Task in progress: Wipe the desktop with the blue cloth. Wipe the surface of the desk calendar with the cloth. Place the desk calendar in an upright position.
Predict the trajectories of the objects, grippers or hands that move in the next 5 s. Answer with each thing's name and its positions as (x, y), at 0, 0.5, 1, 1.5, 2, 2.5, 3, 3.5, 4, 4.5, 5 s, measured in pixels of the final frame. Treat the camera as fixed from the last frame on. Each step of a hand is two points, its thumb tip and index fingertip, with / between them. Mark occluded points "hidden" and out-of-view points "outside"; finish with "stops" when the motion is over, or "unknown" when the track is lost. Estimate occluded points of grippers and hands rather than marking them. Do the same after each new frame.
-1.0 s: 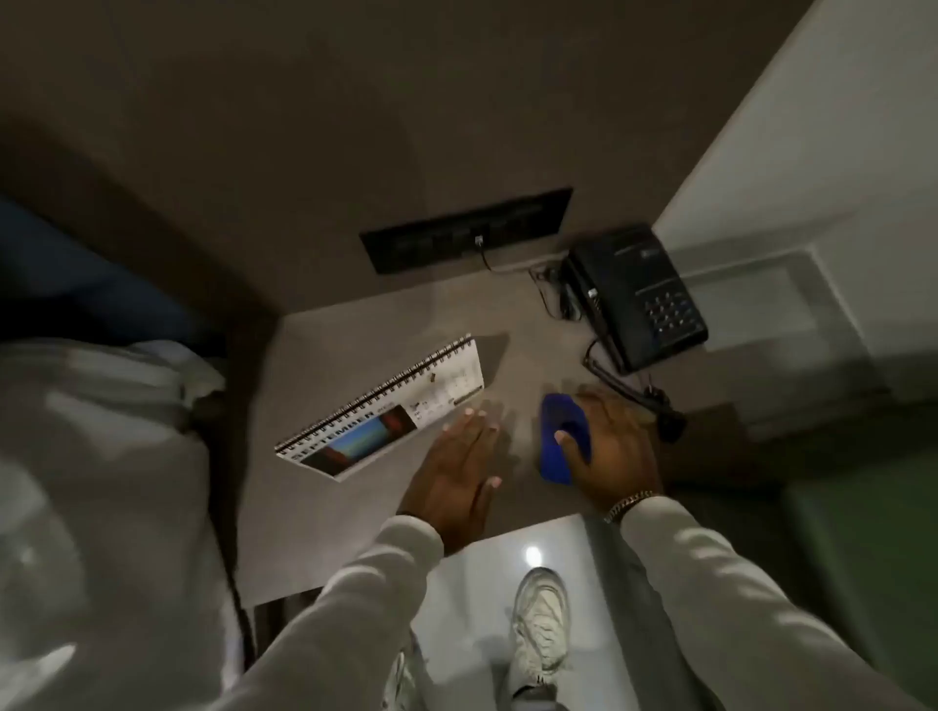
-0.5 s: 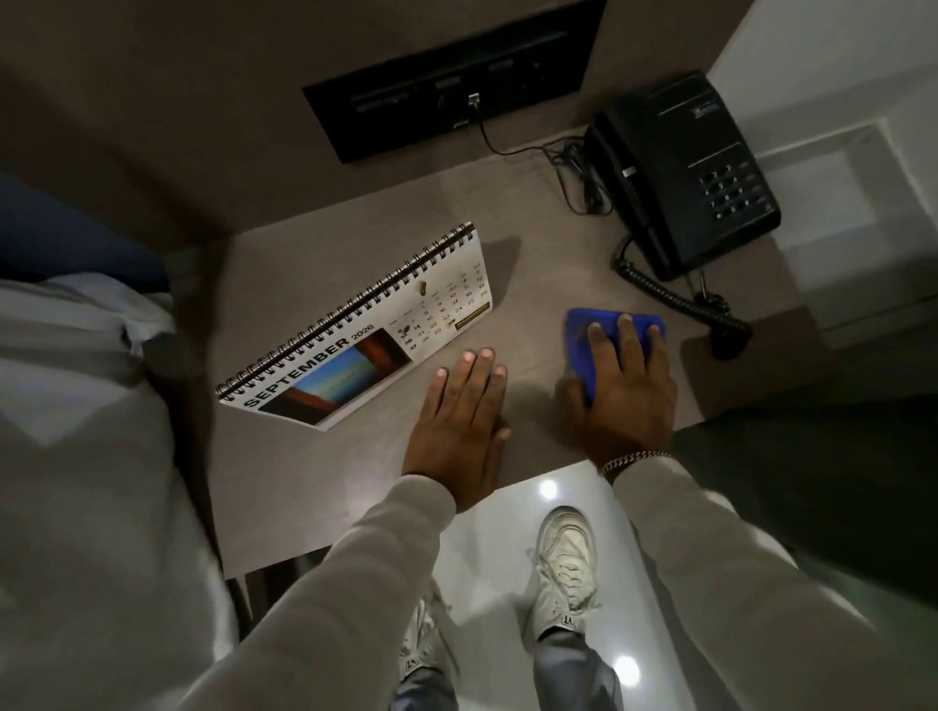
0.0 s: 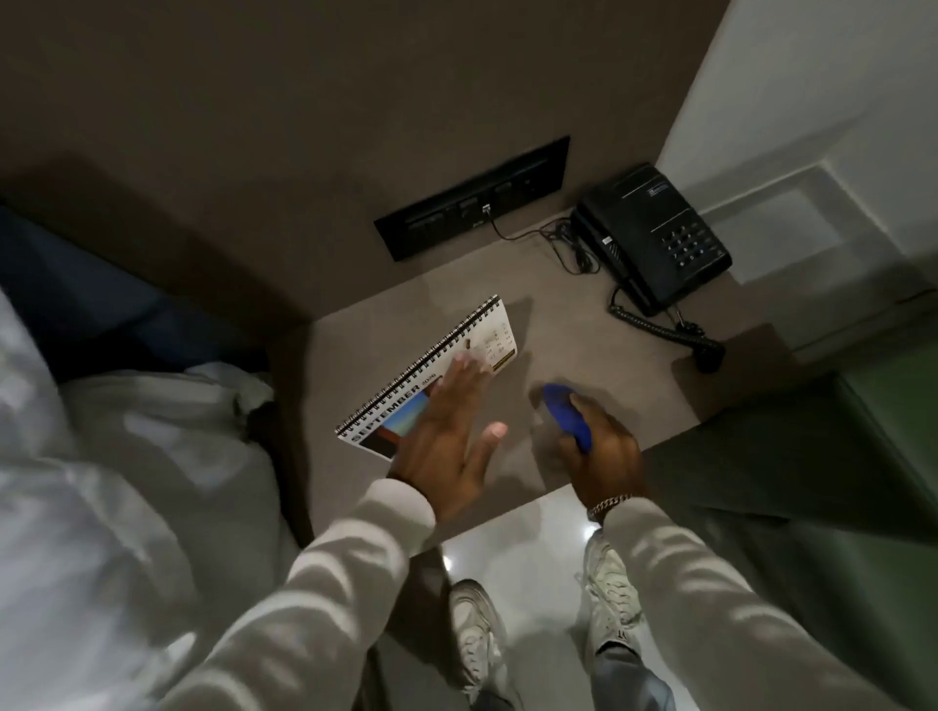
blue cloth: (567, 415) (513, 393) (464, 414) (466, 408) (474, 398) (476, 397) (478, 394) (489, 387) (518, 360) (573, 388) (608, 382)
spiral desk calendar: (429, 384) (446, 390) (446, 379) (448, 379) (448, 380) (447, 380) (448, 381) (448, 382) (447, 385) (457, 395) (451, 382)
left hand: (498, 425)/(485, 367) (454, 398)/(449, 317) (455, 402)/(455, 320) (460, 407)/(457, 317) (460, 407)/(460, 319) (460, 414)/(464, 322) (464, 417)/(465, 323) (464, 419)/(463, 323) (462, 417)/(464, 326) (462, 408)/(458, 329) (452, 406)/(444, 329)
right hand: (564, 432)/(574, 403) (506, 397)/(531, 365) (428, 424)/(471, 397) (423, 418)/(467, 395) (435, 406)/(474, 377) (436, 409)/(461, 376) (438, 411)/(460, 381) (439, 398)/(472, 367) (491, 364)/(516, 340) (560, 420)/(561, 380) (560, 425)/(580, 367)

